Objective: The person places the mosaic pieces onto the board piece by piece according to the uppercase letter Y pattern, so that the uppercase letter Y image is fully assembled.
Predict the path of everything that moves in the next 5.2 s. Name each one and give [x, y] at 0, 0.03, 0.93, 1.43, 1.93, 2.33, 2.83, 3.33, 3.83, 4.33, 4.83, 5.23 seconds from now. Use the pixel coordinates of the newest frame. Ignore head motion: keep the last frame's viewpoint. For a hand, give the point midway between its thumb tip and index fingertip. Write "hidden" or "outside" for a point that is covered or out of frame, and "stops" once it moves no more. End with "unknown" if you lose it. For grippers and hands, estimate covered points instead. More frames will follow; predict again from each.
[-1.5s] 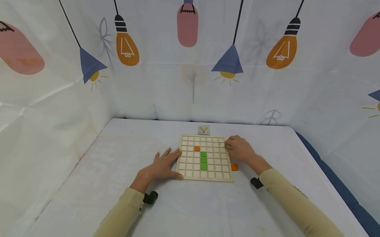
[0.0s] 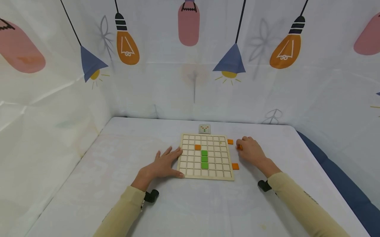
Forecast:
orange square mosaic tile: [240, 147] [240, 147] [238, 148] [233, 146] [225, 145] [219, 145] [212, 144] [204, 143] [197, 142] [193, 143] stops
right hand: [241, 150] [241, 150] [238, 151] [233, 149] [225, 148] [220, 148] [212, 147] [204, 146] [197, 145] [193, 146] stops

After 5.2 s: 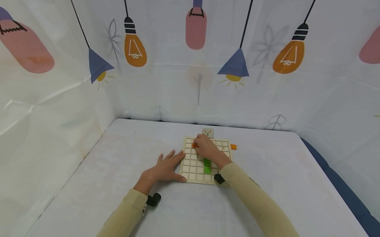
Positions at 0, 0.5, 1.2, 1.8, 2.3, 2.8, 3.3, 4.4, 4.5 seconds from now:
right hand: [195, 147] [196, 148] [203, 149] [212, 150] [219, 150] [228, 151] [234, 151] stops

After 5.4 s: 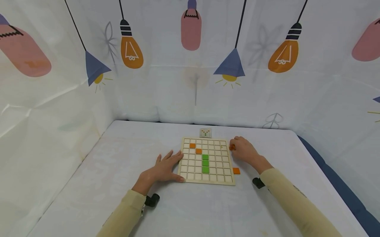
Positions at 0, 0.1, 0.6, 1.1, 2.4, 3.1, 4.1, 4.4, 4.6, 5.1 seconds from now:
orange square mosaic tile: [233, 147] [232, 147] [229, 148] [225, 149] [213, 152] stops
right hand: [234, 150] [234, 150] [230, 152] [226, 153] [214, 155] [212, 154] [216, 159] [220, 160] [223, 160] [228, 163]

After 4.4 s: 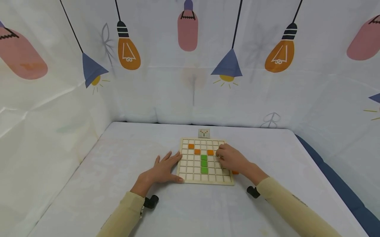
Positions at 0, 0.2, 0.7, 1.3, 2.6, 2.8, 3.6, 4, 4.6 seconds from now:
orange square mosaic tile: [235, 173] [235, 173] [235, 173] [235, 173] [235, 171] [236, 171] [235, 168] [234, 165] [227, 160]
right hand: [219, 160] [222, 161] [227, 163] [233, 170] [236, 176] [236, 176] [237, 174] [234, 170] [228, 164]

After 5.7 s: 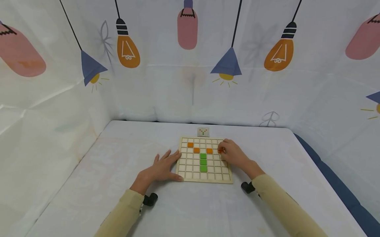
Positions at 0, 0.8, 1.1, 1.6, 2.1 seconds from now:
right hand: [222, 154] [218, 150] [217, 150] stops

